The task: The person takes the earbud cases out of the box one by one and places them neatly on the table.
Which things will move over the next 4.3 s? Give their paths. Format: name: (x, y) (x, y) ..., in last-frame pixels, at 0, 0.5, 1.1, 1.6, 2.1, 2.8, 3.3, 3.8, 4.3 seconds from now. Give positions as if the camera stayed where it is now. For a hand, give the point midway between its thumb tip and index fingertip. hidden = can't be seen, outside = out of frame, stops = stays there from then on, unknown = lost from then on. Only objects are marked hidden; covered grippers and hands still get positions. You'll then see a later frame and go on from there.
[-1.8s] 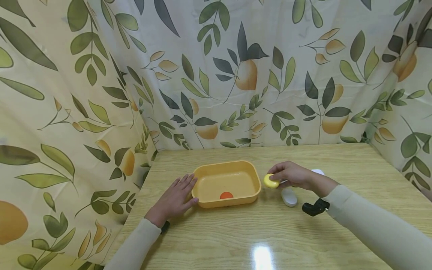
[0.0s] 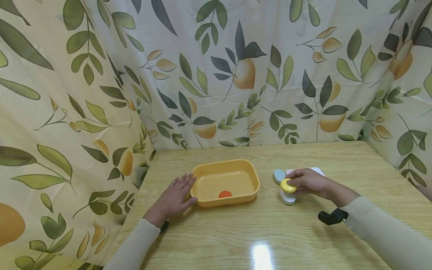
yellow earbud case: (288, 186) (293, 187) (297, 189) (300, 190) (301, 192) stops
right hand: (293, 181) (298, 182) (302, 185) (304, 185) stops

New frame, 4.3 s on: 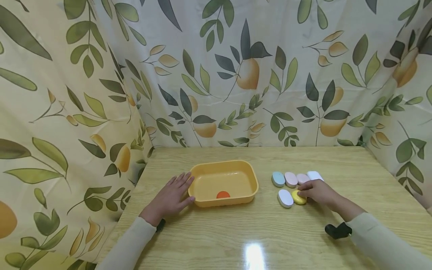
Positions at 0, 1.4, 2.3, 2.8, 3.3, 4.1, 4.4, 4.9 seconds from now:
right hand: (305, 191) (271, 172) (253, 170) (246, 174) (242, 176) (238, 178) (237, 178) (235, 180)

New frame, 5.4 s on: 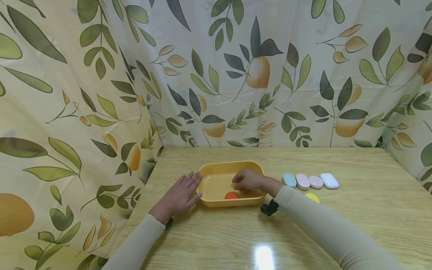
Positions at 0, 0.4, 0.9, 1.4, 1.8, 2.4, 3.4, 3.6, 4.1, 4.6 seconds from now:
right hand: (241, 186) (239, 188) (236, 191) (236, 193) (236, 194) (235, 195) (234, 197) (235, 196) (234, 192) (235, 190)

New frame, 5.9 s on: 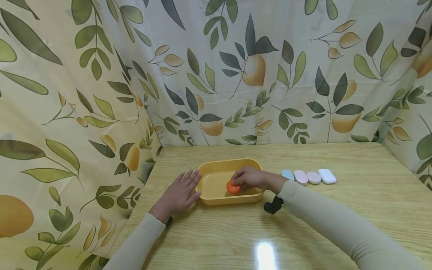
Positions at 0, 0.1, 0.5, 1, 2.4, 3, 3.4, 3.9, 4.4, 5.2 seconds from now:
orange-red earbud case: (233, 187) (234, 187) (238, 185) (244, 183) (266, 181) (275, 184) (283, 184) (289, 186) (296, 190) (309, 192)
right hand: (239, 183) (240, 183) (243, 181) (250, 180) (271, 178) (282, 180) (289, 181) (296, 183) (303, 186) (315, 187)

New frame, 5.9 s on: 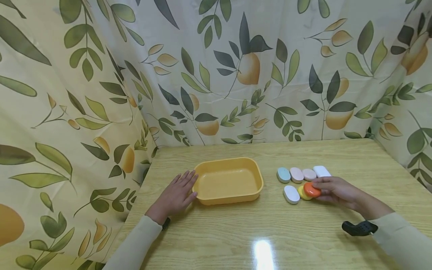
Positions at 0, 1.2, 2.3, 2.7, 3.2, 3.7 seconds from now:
orange-red earbud case: (312, 190) (319, 190) (322, 191) (321, 192) (322, 192) hidden
right hand: (317, 184) (325, 185) (329, 187) stops

